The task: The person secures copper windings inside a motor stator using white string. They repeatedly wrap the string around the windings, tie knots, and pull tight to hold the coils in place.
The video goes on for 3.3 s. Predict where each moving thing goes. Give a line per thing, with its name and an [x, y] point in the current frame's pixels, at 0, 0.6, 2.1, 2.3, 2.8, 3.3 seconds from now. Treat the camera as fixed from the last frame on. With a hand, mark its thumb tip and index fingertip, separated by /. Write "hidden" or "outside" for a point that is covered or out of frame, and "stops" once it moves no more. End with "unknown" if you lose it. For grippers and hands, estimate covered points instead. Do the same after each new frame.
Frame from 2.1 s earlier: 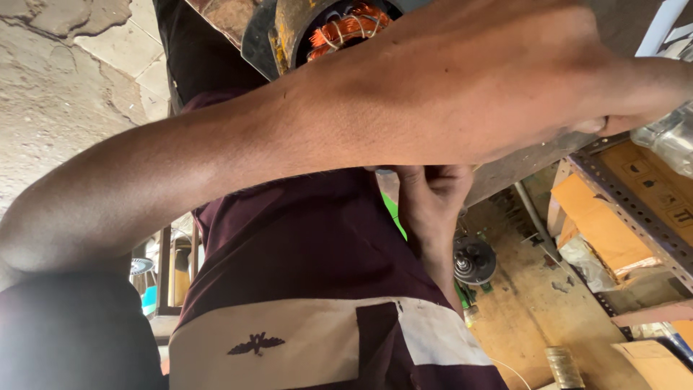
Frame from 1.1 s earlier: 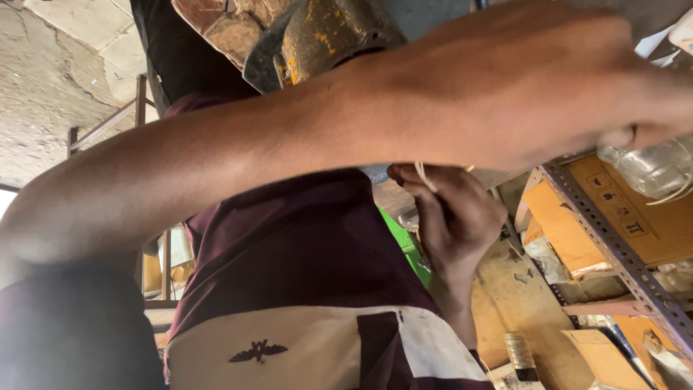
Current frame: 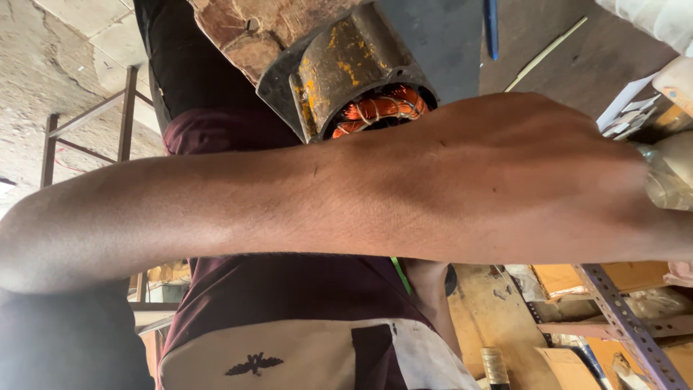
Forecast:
white string: hidden [378, 194] [367, 178] [367, 176] [382, 162] [383, 160]
thin copper wire needle: hidden [380, 210] [412, 146] stops
left hand: [635, 234]/[685, 239] [404, 315]/[392, 312] [378, 267]/[400, 263] [356, 218]/[385, 214] [366, 170]/[366, 156] [343, 165]/[348, 147]
right hand: [436, 230]/[426, 208] [455, 181]/[461, 165] [370, 190]/[362, 179] [363, 194]/[363, 182] [358, 180]/[360, 174] [358, 177]/[361, 164]

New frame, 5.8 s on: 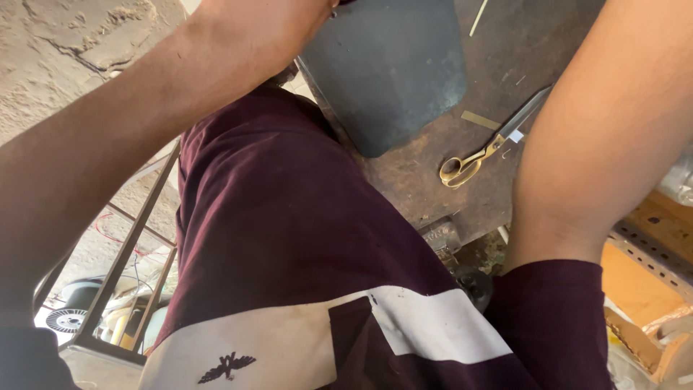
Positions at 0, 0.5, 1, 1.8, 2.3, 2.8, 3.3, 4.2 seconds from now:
white string: hidden hidden [477, 66] outside outside [352, 24] [344, 15] [341, 67]

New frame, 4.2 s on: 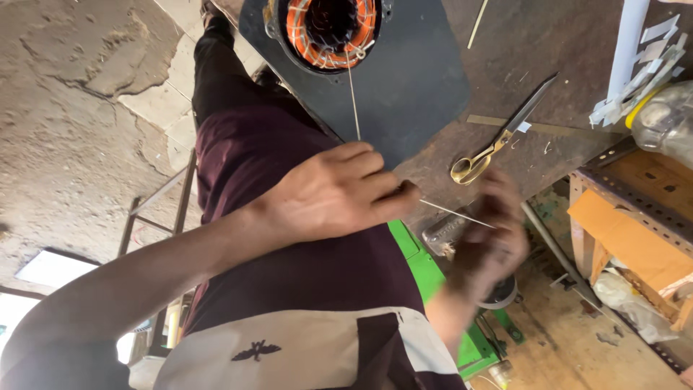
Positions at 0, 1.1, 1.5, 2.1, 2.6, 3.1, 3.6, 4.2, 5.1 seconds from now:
white string: [356, 125] [341, 115] [432, 190] [411, 197] [566, 203] hidden hidden hidden [400, 88]
thin copper wire needle: hidden hidden hidden hidden [494, 139] hidden hidden hidden [337, 35]
left hand: [385, 195]/[413, 181] [385, 183]/[406, 162] [408, 169]/[408, 162] [411, 182]/[441, 170] [466, 70]/[478, 65] [543, 22]/outside outside outside [422, 218]/[425, 192]
right hand: [502, 241]/[474, 219] [412, 195]/[421, 189] [493, 244]/[493, 234] [453, 219]/[454, 206] [504, 160]/[505, 152] [570, 165]/[582, 142] [483, 196]/[484, 182] [441, 216]/[449, 201] [434, 77]/[430, 66]

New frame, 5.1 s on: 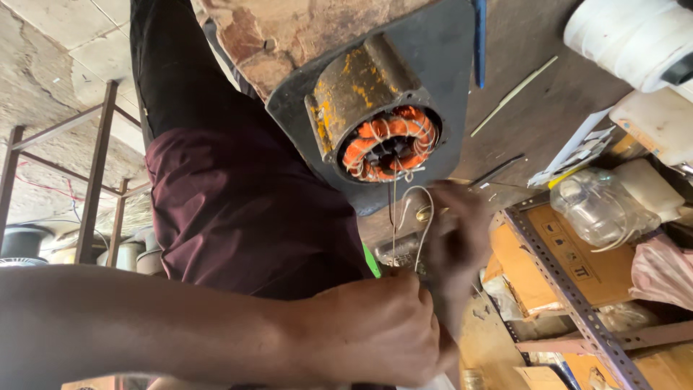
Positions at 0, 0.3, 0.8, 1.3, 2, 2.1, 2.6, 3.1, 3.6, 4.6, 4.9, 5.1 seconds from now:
white string: [412, 200] [398, 206] [394, 200] [390, 182] [387, 182] [386, 181] [368, 171] [409, 178] [376, 165] [371, 148] [372, 149] [375, 162]
thin copper wire needle: [391, 206] [375, 204] [349, 202] [323, 199] [323, 199] [323, 199] [383, 217] [419, 229] [454, 160] stops
left hand: [413, 334]/[419, 316] [401, 310]/[412, 298] [396, 298]/[392, 292] [380, 267]/[375, 260] [356, 222]/[391, 212] [361, 224]/[389, 216] [328, 215]/[349, 212] [345, 217]/[358, 220] [353, 222]/[355, 219] [339, 166]/[374, 160] [325, 146]/[355, 140] [324, 145]/[353, 144]
right hand: [440, 194]/[439, 184] [436, 182]/[419, 160] [481, 207]/[477, 194] [397, 206]/[393, 191] [377, 220]/[378, 210] [369, 222]/[370, 214] [357, 187]/[373, 181] [440, 196]/[442, 201] [372, 175]/[371, 170] [349, 178]/[352, 175] [334, 173]/[343, 167] [359, 179]/[366, 168]

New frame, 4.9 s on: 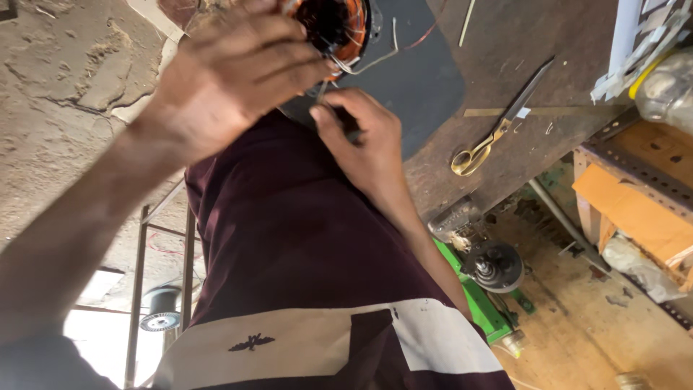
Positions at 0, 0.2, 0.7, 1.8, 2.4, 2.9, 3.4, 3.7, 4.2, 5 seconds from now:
white string: [344, 71] [344, 76] [353, 105] [360, 51] [342, 128] [341, 81] [352, 81] [357, 66] [347, 56] [324, 76]
left hand: [287, 74]/[312, 57] [285, 72]/[310, 61] [302, 114]/[316, 67] [306, 85]/[320, 66] [320, 83]/[324, 81] [314, 83]/[327, 50] [318, 89]/[328, 50] [316, 76]/[313, 63] [313, 74]/[320, 39] [308, 66]/[323, 41]
right hand: [316, 109]/[323, 101] [340, 105]/[341, 90] [373, 147]/[361, 141] [384, 49]/[353, 50] [423, 142]/[387, 145] [350, 88]/[345, 95] [342, 91]/[348, 112] [340, 86]/[353, 95] [331, 82]/[339, 81] [321, 90]/[320, 110]

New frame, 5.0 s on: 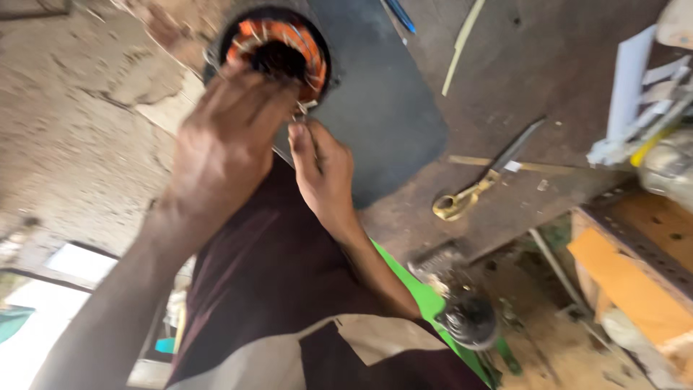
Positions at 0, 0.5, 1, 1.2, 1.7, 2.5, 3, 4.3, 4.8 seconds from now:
white string: [302, 109] [317, 139] [434, 164] [418, 150] [411, 139] [366, 164] hidden [441, 95] hidden
left hand: [278, 100]/[292, 79] [293, 132]/[301, 120] unknown
right hand: [296, 122]/[297, 140] [339, 164]/[335, 155] [479, 215]/[486, 210] [483, 210]/[488, 202] [436, 172]/[439, 162] [433, 218]/[404, 228] [380, 191]/[361, 212] [433, 146]/[414, 136] unknown

